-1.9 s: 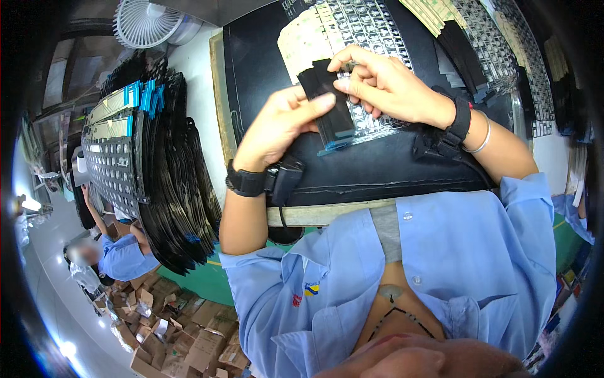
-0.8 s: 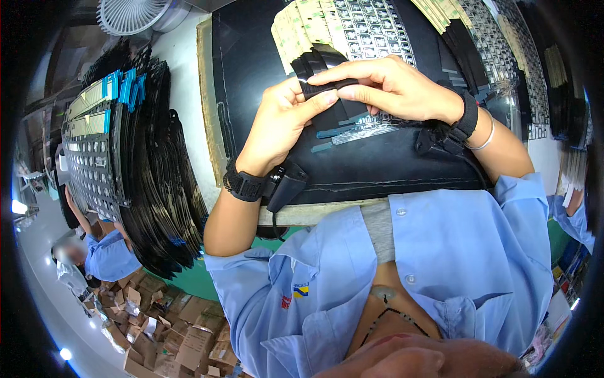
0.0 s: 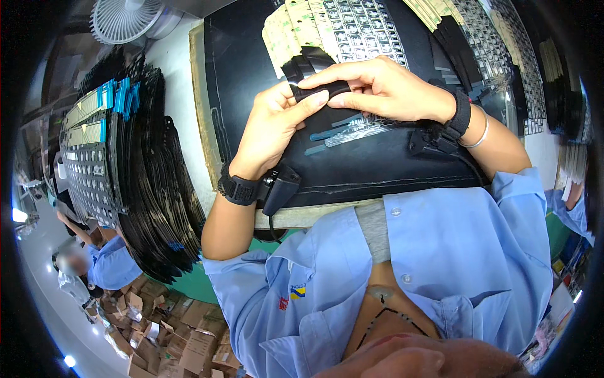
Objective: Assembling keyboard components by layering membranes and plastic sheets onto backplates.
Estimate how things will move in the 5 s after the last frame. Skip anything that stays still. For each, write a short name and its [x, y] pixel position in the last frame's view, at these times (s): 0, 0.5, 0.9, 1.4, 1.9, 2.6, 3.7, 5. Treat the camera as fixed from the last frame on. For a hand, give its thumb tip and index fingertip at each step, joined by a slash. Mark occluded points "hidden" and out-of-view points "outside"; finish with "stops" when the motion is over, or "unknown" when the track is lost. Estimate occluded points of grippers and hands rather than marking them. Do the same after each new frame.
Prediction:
keyboard membrane sheet with black ribbon tail: [361, 40] [361, 40] [355, 22] hidden [518, 44] [496, 20] [503, 60] [503, 60]
left hand: [323, 97]/[323, 94] [325, 95]/[321, 96] [327, 91]/[326, 90] [321, 96]/[327, 85] [322, 91]/[328, 82] [333, 89]/[336, 81] [327, 100]/[331, 97] [326, 96]/[327, 93]
right hand: [339, 102]/[309, 84] [339, 94]/[307, 81] [347, 79]/[322, 59] unknown

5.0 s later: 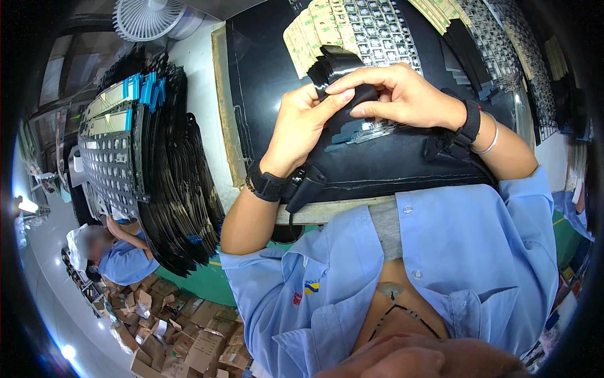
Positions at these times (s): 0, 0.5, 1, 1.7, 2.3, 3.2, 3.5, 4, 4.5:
keyboard membrane sheet with black ribbon tail: [376, 45] [374, 45] [373, 44] [374, 44] [380, 35] [486, 5] outside hidden hidden
keyboard membrane sheet with black ribbon tail: hidden hidden hidden hidden hidden [379, 44] [366, 43] [373, 54] [374, 51]
left hand: [345, 96]/[346, 93] [345, 98]/[349, 91] [347, 94]/[351, 89] [346, 98]/[351, 91] [347, 93]/[350, 92] [359, 94]/[359, 92] [348, 99]/[350, 95] [333, 87]/[339, 85] [326, 76]/[332, 72]
right hand: [358, 107]/[332, 89] [360, 109]/[334, 93] [356, 107]/[330, 92] [360, 112]/[337, 95] [368, 100]/[341, 78] unknown

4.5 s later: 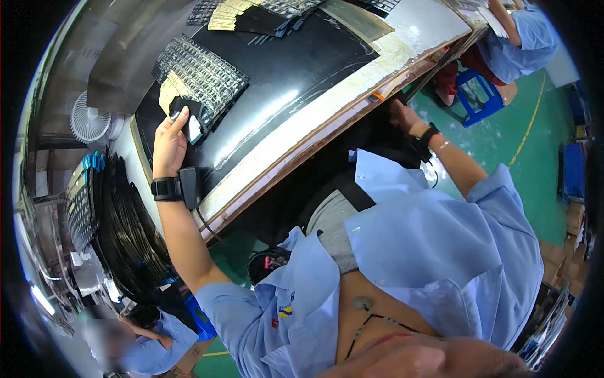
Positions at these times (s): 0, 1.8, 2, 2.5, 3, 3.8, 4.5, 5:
stack of keyboard membranes with black ribbon tails: [196, 83] [215, 93] [214, 99] [207, 87] [180, 87] [186, 80] [188, 84] [197, 87]
keyboard membrane sheet with black ribbon tail: [203, 76] [223, 86] [221, 92] [215, 78] [183, 76] [192, 70] [195, 72] [208, 74]
left hand: [183, 110]/[188, 106] [192, 105]/[197, 99] [187, 107]/[191, 102] [193, 105]/[200, 101] [193, 107]/[199, 106] [194, 110]/[202, 109] [197, 114]/[207, 113] [199, 115]/[207, 116]
right hand: [394, 116]/[391, 109] [278, 223]/[276, 217] [293, 233]/[285, 228] [288, 227]/[278, 225] [205, 117]/[187, 111] [198, 110]/[186, 114] [199, 106]/[185, 109] [223, 55]/[215, 41]

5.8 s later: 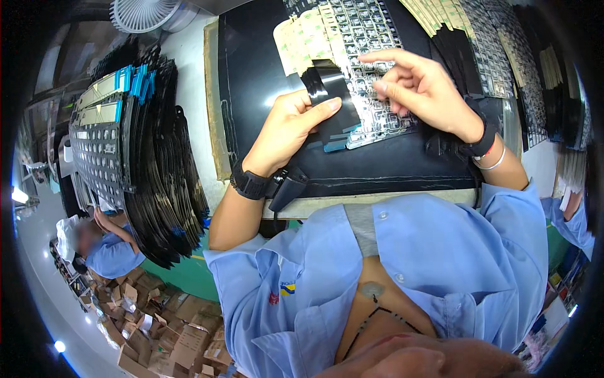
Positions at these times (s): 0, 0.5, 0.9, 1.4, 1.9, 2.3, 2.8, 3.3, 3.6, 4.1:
stack of keyboard membranes with black ribbon tails: [344, 61] [344, 58] [344, 57] [346, 58] [336, 60] [350, 57] [348, 50] [341, 43] [342, 43] [345, 45]
keyboard membrane sheet with black ribbon tail: [363, 52] [365, 48] [365, 50] [366, 51] [375, 40] outside [525, 56] [515, 59] stops
keyboard membrane sheet with black ribbon tail: hidden hidden hidden hidden hidden [367, 52] [363, 46] [359, 34] [360, 37] [365, 39]
left hand: [339, 103]/[342, 106] [338, 100]/[341, 108] [339, 100]/[342, 105] [335, 103]/[340, 102] [333, 101]/[338, 100] [327, 100]/[335, 96] [329, 97]/[334, 100] [335, 95]/[345, 98] [337, 99]/[343, 103] [333, 99]/[334, 107]
right hand: [380, 87]/[362, 63] [356, 114]/[337, 91] [355, 115]/[336, 94] [355, 116]/[336, 96] [397, 113]/[363, 85] [424, 1]/outside [528, 83]/[527, 64] [349, 118]/[320, 77] [345, 110]/[320, 85] [346, 109]/[321, 86]

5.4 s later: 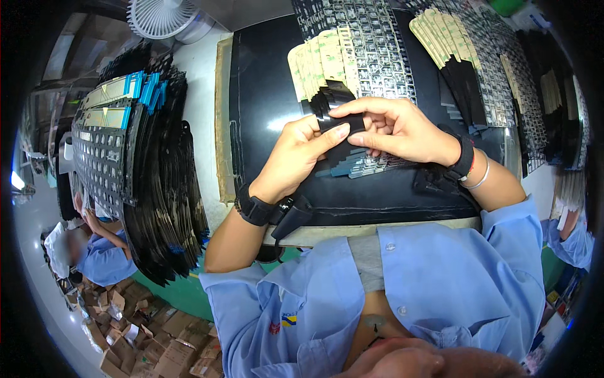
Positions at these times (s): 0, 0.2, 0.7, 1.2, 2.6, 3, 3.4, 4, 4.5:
stack of keyboard membranes with black ribbon tails: [354, 71] [353, 68] [350, 93] [362, 98] [360, 100] [357, 99] [359, 99] [354, 87] [351, 90]
keyboard membrane sheet with black ribbon tail: [373, 66] [377, 56] [380, 50] hidden [484, 91] stops
keyboard membrane sheet with black ribbon tail: hidden hidden [368, 108] [380, 96] [383, 97] [443, 86] [531, 78] [518, 101] [518, 101]
keyboard membrane sheet with black ribbon tail: hidden hidden hidden hidden hidden hidden [377, 98] [374, 86] [372, 87]
right hand: [355, 144]/[334, 116] [366, 116]/[343, 99] [411, 36]/[390, 16] unknown

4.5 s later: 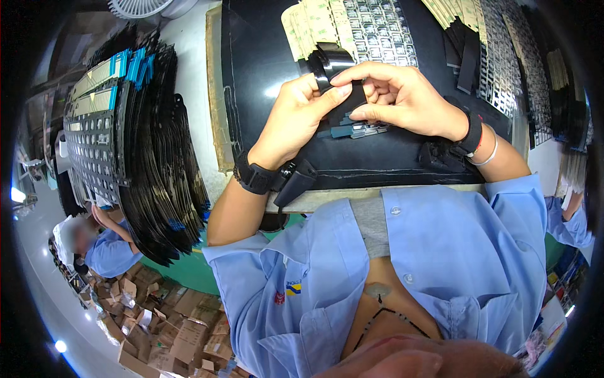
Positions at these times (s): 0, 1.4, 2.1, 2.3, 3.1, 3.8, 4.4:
stack of keyboard membranes with black ribbon tails: [351, 47] [360, 55] [368, 55] [362, 54] [361, 59] [362, 52] [369, 35]
keyboard membrane sheet with black ribbon tail: [374, 43] [533, 48] [493, 48] [488, 46] [494, 42] stops
keyboard membrane sheet with black ribbon tail: hidden [382, 52] [389, 51] [383, 51] [384, 57] [385, 46] [547, 56]

